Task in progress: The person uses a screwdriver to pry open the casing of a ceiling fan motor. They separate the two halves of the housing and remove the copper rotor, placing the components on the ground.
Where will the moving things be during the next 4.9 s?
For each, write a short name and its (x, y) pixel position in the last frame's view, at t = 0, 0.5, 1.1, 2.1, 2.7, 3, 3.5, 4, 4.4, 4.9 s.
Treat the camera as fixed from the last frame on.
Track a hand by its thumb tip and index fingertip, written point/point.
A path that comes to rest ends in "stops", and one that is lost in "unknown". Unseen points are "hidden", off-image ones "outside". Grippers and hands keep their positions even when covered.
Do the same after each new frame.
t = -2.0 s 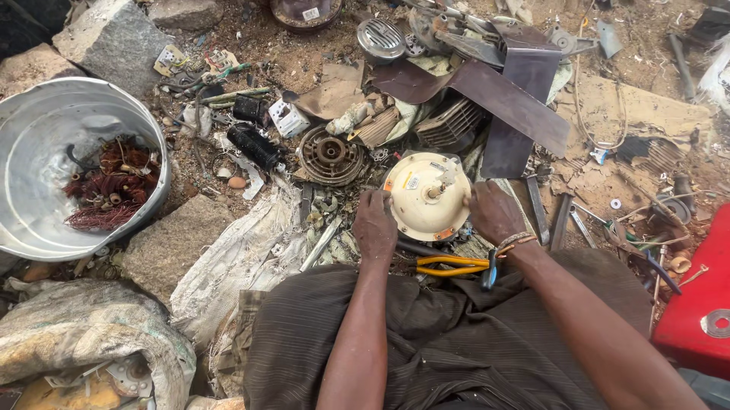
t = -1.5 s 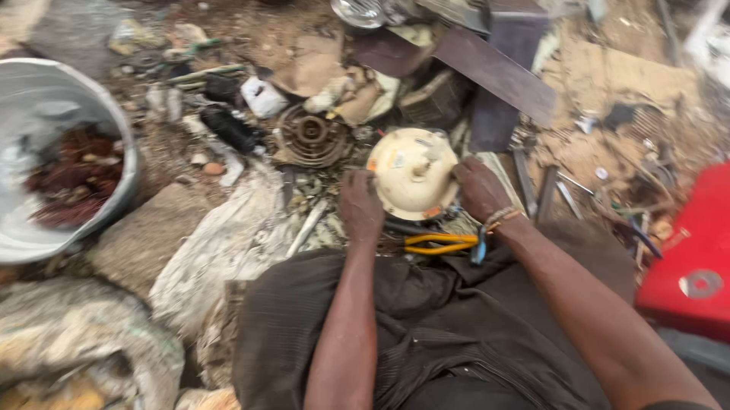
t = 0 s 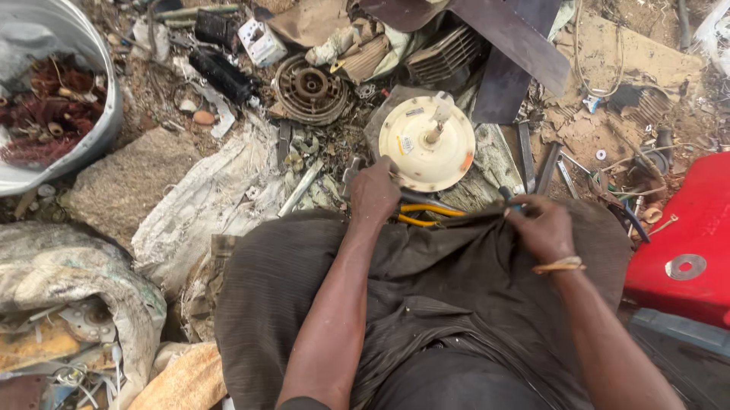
cream motor housing half with stickers: (425, 143) (426, 144) (427, 142) (431, 145) (431, 142) (427, 139) (418, 136) (410, 142) (408, 144) (404, 148)
blue and black screwdriver: (511, 202) (533, 185) (493, 172) (485, 171) (488, 169) (517, 190) (557, 219) (609, 221) stops
left hand: (401, 178)/(395, 173) (440, 193)/(440, 177) (444, 197)/(464, 175) (410, 159)/(399, 140) (404, 154)/(391, 136) (420, 167)/(419, 154) (449, 182)/(446, 175) (447, 184)/(442, 179) (451, 179)/(437, 182) (517, 184)/(505, 171)
right hand: (508, 218)/(511, 205) (545, 201)/(558, 186) (508, 181)/(523, 162) (490, 179)/(524, 168) (504, 182)/(508, 159) (493, 179)/(501, 170) (559, 228)/(570, 217) (615, 244)/(622, 237) (615, 241)/(617, 234) (611, 246)/(612, 239)

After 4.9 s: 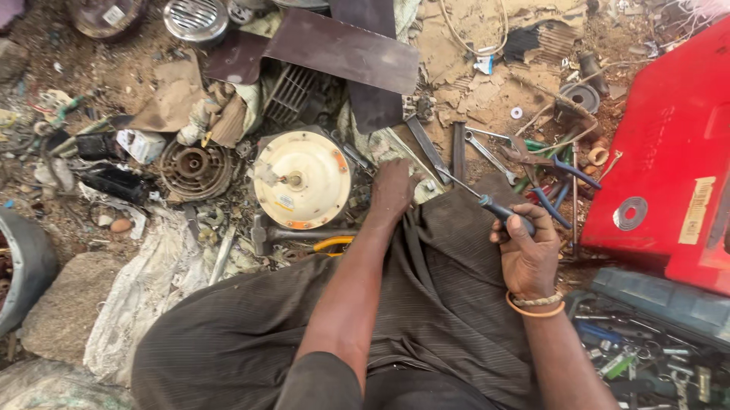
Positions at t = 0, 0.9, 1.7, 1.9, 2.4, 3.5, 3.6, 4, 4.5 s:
cream motor housing half with stickers: (301, 179) (305, 168) (305, 174) (306, 175) (311, 175) (316, 169) (318, 168) (322, 164) (315, 164)
blue and black screwdriver: (487, 203) (349, 163) (353, 215) (336, 221) (334, 216) (347, 204) (349, 204) (322, 198) (329, 210)
left hand: (426, 172)/(413, 162) (251, 193)/(271, 194) (325, 223)/(341, 207) (320, 222)/(344, 205) (276, 203)/(277, 203) (281, 193)/(297, 199) (281, 190)/(297, 197) (283, 186)/(300, 190) (279, 191)/(292, 204)
right hand: (517, 218)/(519, 209) (335, 170)/(340, 168) (367, 228)/(367, 205) (350, 232)/(344, 212) (330, 225)/(349, 196) (360, 205)/(373, 203) (366, 205)/(378, 202) (315, 212)/(320, 184) (333, 217)/(338, 198)

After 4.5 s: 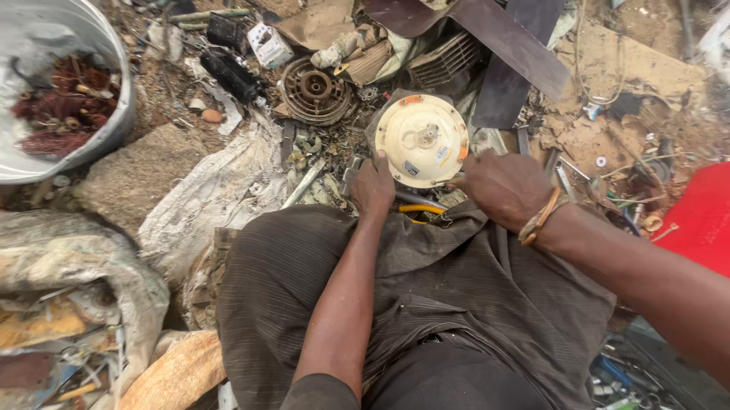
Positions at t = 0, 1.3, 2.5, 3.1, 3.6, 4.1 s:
cream motor housing half with stickers: (422, 140) (414, 141) (438, 136) (425, 140) (427, 134) (424, 134)
blue and black screwdriver: (459, 180) (555, 266) (601, 231) hidden hidden hidden
left hand: (382, 151)/(381, 169) (429, 187)/(419, 184) (477, 180)/(474, 169) (405, 130)/(407, 111) (424, 144)/(427, 130) (416, 133)/(421, 111)
right hand: (462, 187)/(469, 173) (586, 282)/(586, 276) (587, 224)/(594, 219) (475, 172)/(481, 165) (446, 146)/(456, 129) (432, 126)/(436, 113)

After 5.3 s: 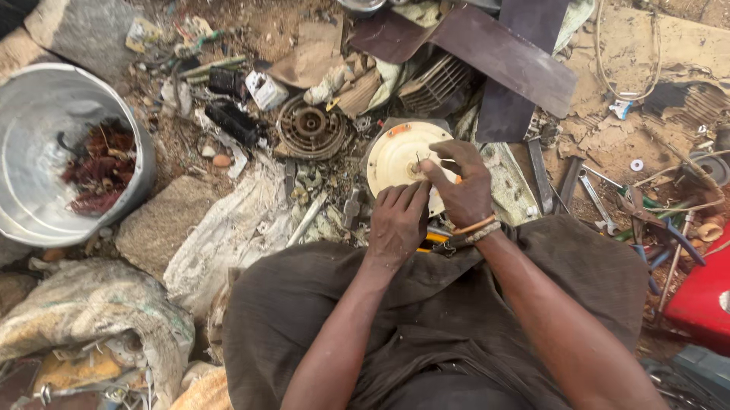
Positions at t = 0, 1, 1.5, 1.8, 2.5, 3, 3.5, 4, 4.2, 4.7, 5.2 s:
cream motor housing half with stickers: (412, 167) (414, 168) (418, 168) (423, 154) (422, 182) hidden hidden hidden hidden hidden hidden
plain cream motor cover with grey inside: hidden hidden hidden (407, 118) (423, 139) (423, 185) (429, 195) (437, 201) (437, 203) (446, 202) (435, 194)
left hand: (420, 205)/(424, 181) (374, 166)/(367, 159) (378, 165)/(370, 156) (379, 160)/(376, 147) (381, 160)/(372, 138) (385, 181)/(367, 159) (382, 182)/(380, 172) (390, 183)/(397, 176) (393, 187)/(401, 185) (393, 188)/(393, 173) (395, 189)/(389, 172)
right hand: (426, 166)/(430, 152) (424, 198)/(434, 164) (453, 118)/(429, 131) (487, 102)/(455, 120) (457, 114)/(471, 93) (448, 172)/(459, 150) (454, 178)/(462, 156) (469, 175)/(471, 158) (473, 180)/(471, 167) (472, 183)/(474, 163) (473, 176)/(470, 168)

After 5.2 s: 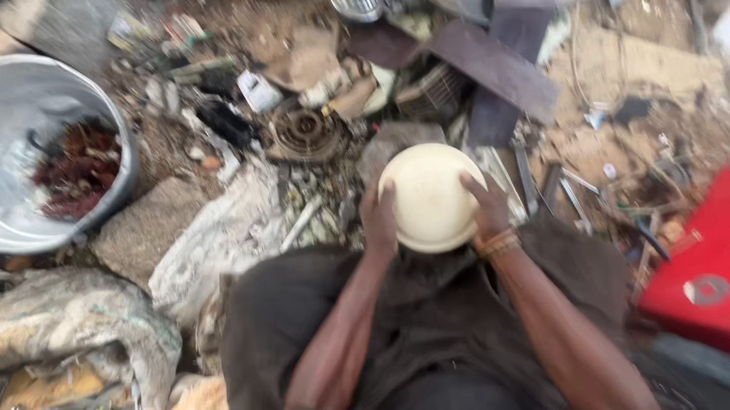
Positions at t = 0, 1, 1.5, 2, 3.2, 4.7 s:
cream motor housing half with stickers: hidden (434, 191) (434, 191) (430, 192) (429, 184) (393, 212)
plain cream motor cover with grey inside: (431, 198) (450, 273) (343, 210) (320, 179) (309, 193) (309, 193)
copper-wound rotor with shaft: hidden (426, 172) (426, 172) (426, 173) (392, 198) (350, 209)
left hand: (393, 193)/(385, 176) (408, 244)/(415, 232) (303, 207)/(307, 191) (285, 177)/(284, 170) (370, 167)/(384, 172) (357, 165)/(387, 158)
right hand: (469, 180)/(463, 173) (448, 332)/(436, 319) (470, 278)/(484, 249) (475, 180)/(466, 177) (427, 207)/(444, 183) (445, 243)/(451, 200)

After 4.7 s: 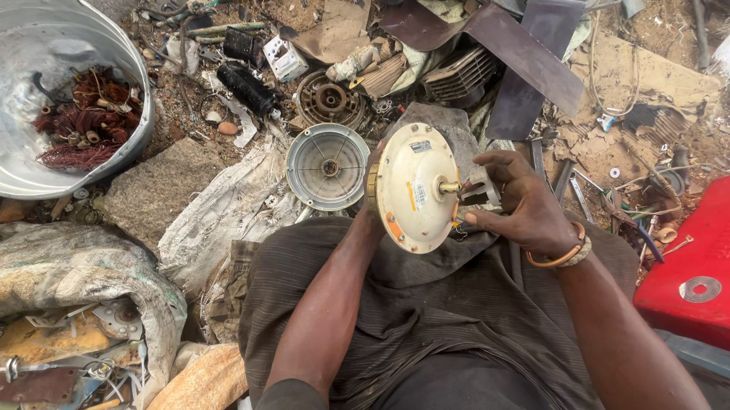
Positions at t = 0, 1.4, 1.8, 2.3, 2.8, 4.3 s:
cream motor housing half with stickers: (416, 188) (428, 196) (418, 199) (418, 199) (412, 194) (433, 196)
copper-wound rotor with shaft: (374, 182) (390, 192) (386, 190) (381, 188) (377, 186) (440, 204)
left hand: (380, 143)/(410, 138) (398, 144)/(429, 157) (396, 144)/(427, 153) (396, 145)/(424, 152) (390, 140)/(416, 142) (434, 173)/(412, 176)
right hand: (468, 219)/(477, 178) (466, 156)/(455, 155) (467, 173)/(457, 178) (474, 154)/(457, 150) (460, 214)/(465, 204) (446, 201)/(463, 191)

